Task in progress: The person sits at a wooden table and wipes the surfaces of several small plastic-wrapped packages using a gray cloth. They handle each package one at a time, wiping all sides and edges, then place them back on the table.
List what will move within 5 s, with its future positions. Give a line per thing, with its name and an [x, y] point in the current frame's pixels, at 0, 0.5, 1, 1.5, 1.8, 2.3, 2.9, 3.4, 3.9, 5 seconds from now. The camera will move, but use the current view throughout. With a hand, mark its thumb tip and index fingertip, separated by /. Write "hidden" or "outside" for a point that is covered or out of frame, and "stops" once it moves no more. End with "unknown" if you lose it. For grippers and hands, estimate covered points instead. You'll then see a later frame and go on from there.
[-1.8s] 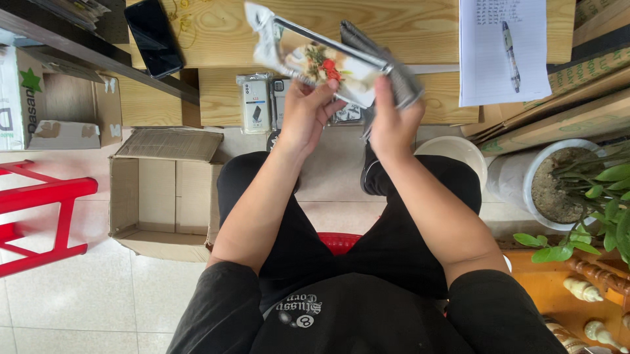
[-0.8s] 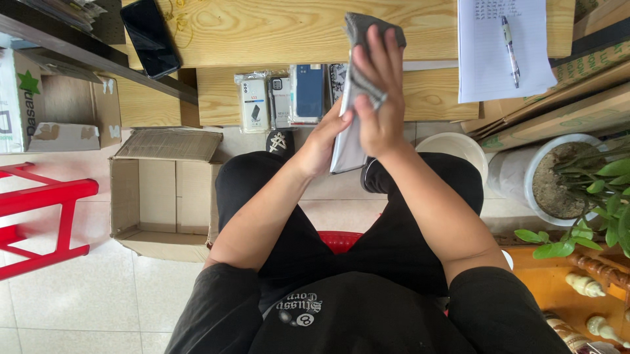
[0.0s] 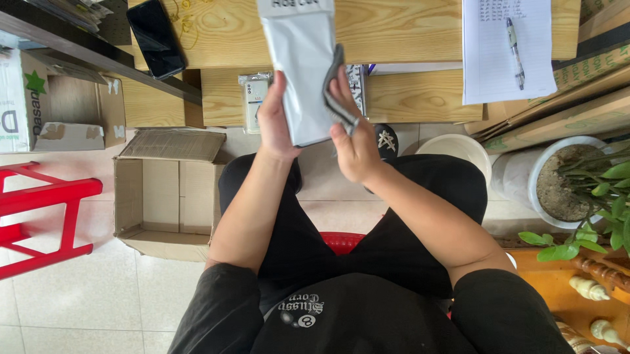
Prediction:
gray cloth: [337, 93] [391, 58] [315, 115] [363, 64] [391, 49] [308, 124] [356, 79] [350, 84] [353, 87] [350, 90]
packaged floral phone case: [303, 67] [341, 80] [315, 69] [347, 120] [363, 112] [297, 65] [347, 124] [317, 96] [319, 102] hidden
left hand: [279, 77]/[312, 59] [318, 89]/[338, 70] [271, 74]/[303, 48] [334, 107]/[368, 95] [356, 112]/[366, 80] [272, 62]/[274, 36] [344, 128]/[354, 81] [340, 118]/[335, 125] [338, 118]/[349, 111] [348, 116]/[355, 107]
right hand: [336, 129]/[333, 87] [408, 66]/[404, 65] [295, 174]/[284, 131] [347, 110]/[347, 60] [406, 62]/[394, 26] [304, 173]/[294, 134] [371, 108]/[360, 62] [348, 127]/[331, 91] [341, 119]/[331, 85] [324, 136]/[314, 106]

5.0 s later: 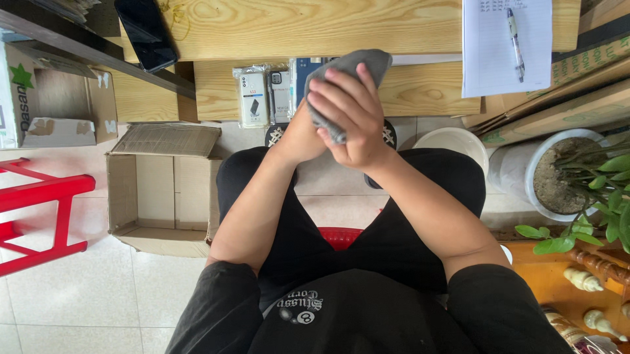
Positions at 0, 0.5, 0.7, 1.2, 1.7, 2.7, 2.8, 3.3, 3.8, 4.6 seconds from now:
gray cloth: [346, 84] [361, 83] [381, 74] [332, 90] [363, 68] [342, 77] [342, 78] [359, 67] [377, 64] [382, 67]
packaged floral phone case: hidden [334, 103] [342, 100] [324, 147] [333, 114] [325, 152] [325, 150] [330, 115] [324, 95] [339, 121]
left hand: [345, 110]/[352, 101] [347, 118]/[353, 116] [348, 116]/[352, 82] [343, 108]/[338, 71] [343, 113]/[346, 72] [338, 117]/[341, 99] [334, 120]/[339, 108] [337, 117]/[336, 60] [326, 109]/[329, 51] [343, 116]/[351, 77]
right hand: [320, 131]/[310, 101] [366, 88]/[354, 62] [388, 67]/[376, 55] [318, 145]/[303, 101] [361, 85]/[362, 50] [323, 130]/[308, 94] [324, 129]/[307, 94] [362, 91]/[358, 60] [388, 84]/[383, 108] [396, 61]/[381, 61]

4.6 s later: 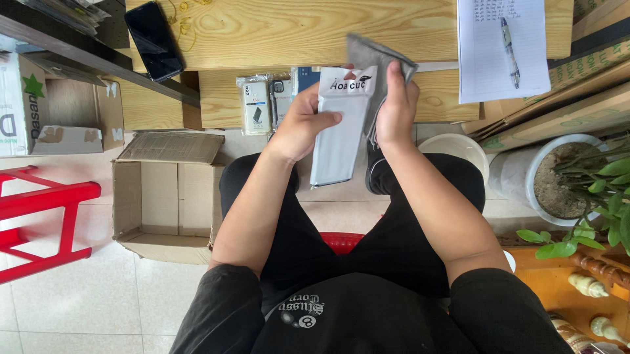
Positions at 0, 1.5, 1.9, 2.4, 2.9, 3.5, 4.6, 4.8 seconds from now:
gray cloth: [382, 74] [321, 112] [357, 73] [371, 66] [324, 96] [366, 64] [325, 107] [315, 109]
packaged floral phone case: [341, 126] [277, 75] [325, 93] [321, 85] [319, 65] [347, 131] [294, 58] [308, 65]
left hand: [344, 121]/[352, 84] [249, 51]/[259, 43] [308, 78]/[320, 64] [303, 67]/[322, 59] [285, 69]/[336, 65] [349, 113]/[372, 86] [279, 66]/[279, 48] [260, 66]/[307, 48]
right hand: [395, 68]/[381, 68] [327, 143]/[321, 113] [356, 104]/[358, 63] [375, 96]/[366, 56] [303, 151]/[297, 108] [369, 84]/[368, 43] [307, 164]/[295, 125] [299, 158]/[289, 117]

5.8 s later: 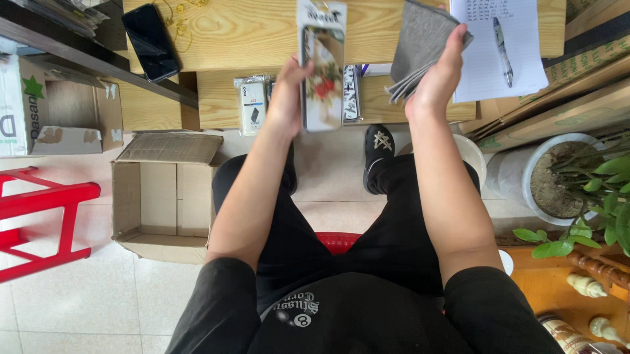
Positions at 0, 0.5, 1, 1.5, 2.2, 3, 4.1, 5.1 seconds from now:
gray cloth: [423, 47] [428, 50] [430, 50] [432, 57] [432, 59] [438, 50] [431, 54] [314, 112]
packaged floral phone case: [322, 67] [309, 29] [309, 27] [308, 25] [303, 21] stops
packaged black-and-white BOY print phone case: [350, 93] [350, 93] [350, 93] [350, 93] [350, 93] [347, 94] [350, 53] [286, 46]
left hand: [316, 71]/[318, 64] [291, 26]/[284, 20] [304, 43]/[287, 14] [323, 70]/[313, 49] [338, 70]/[336, 51] [344, 117]/[347, 127] [348, 93]/[347, 58] [279, 77]/[279, 35]
right hand: [467, 34]/[442, 14] [478, 34]/[449, 16] [482, 33]/[456, 23] [489, 34]/[464, 19] [483, 32]/[458, 21] [496, 27]/[466, 18] [454, 61]/[447, 26] [310, 156]/[291, 132]

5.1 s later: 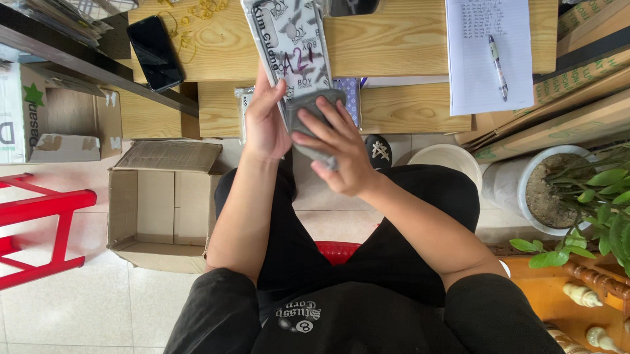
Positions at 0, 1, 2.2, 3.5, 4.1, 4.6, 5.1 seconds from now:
gray cloth: [317, 120] [332, 88] [340, 120] [373, 94] [342, 109] [401, 74] [326, 115]
packaged black-and-white BOY print phone case: [295, 57] [330, 50] [275, 55] [296, 62] [305, 64] [354, 86] [319, 64]
left hand: [284, 85]/[284, 45] [292, 89]/[330, 77] [306, 78]/[309, 70] [324, 92]/[319, 69] [301, 93]/[301, 70] [339, 123]/[349, 96] [295, 94]/[314, 84]
right hand: [313, 163]/[295, 140] [312, 146]/[306, 104] [355, 124]/[348, 107] [383, 105]/[376, 75] [353, 139]/[331, 97] [417, 91]/[414, 70] [302, 172]/[291, 130]

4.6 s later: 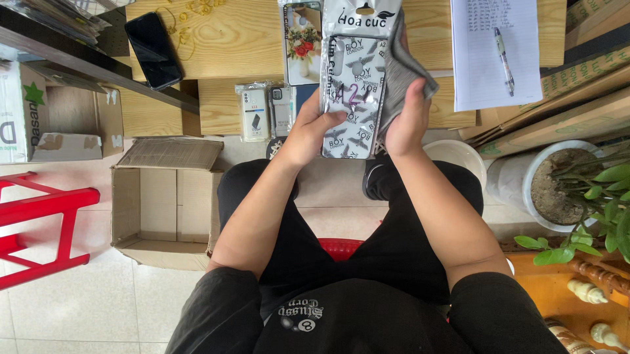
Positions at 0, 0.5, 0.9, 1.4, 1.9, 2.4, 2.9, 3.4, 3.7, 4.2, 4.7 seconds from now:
gray cloth: [404, 71] [327, 114] [378, 68] [394, 73] [328, 123] [356, 96] [357, 90] [362, 93] [382, 91] [351, 84] [360, 88]
packaged black-and-white BOY print phone case: [355, 84] [319, 62] [351, 124] [330, 78] [328, 70] [349, 135] [325, 97] [328, 109] [335, 111] [333, 126] [332, 135]
left hand: [341, 121]/[350, 93] [295, 92]/[315, 82] [348, 111]/[364, 82] [324, 99]/[329, 56] [315, 90]/[330, 61] [344, 127]/[353, 85] [338, 116]/[339, 118] [345, 119]/[354, 108] [335, 122]/[346, 89] [340, 123]/[345, 113] [341, 126]/[353, 121]
right hand: [420, 88]/[417, 67] [303, 172]/[291, 129] [355, 113]/[360, 68] [403, 87]/[394, 53] [331, 146]/[319, 108] [367, 133]/[343, 97] [360, 120]/[340, 91] [357, 122]/[341, 91] [397, 78]/[388, 106] [349, 121]/[336, 85] [339, 121]/[332, 89]

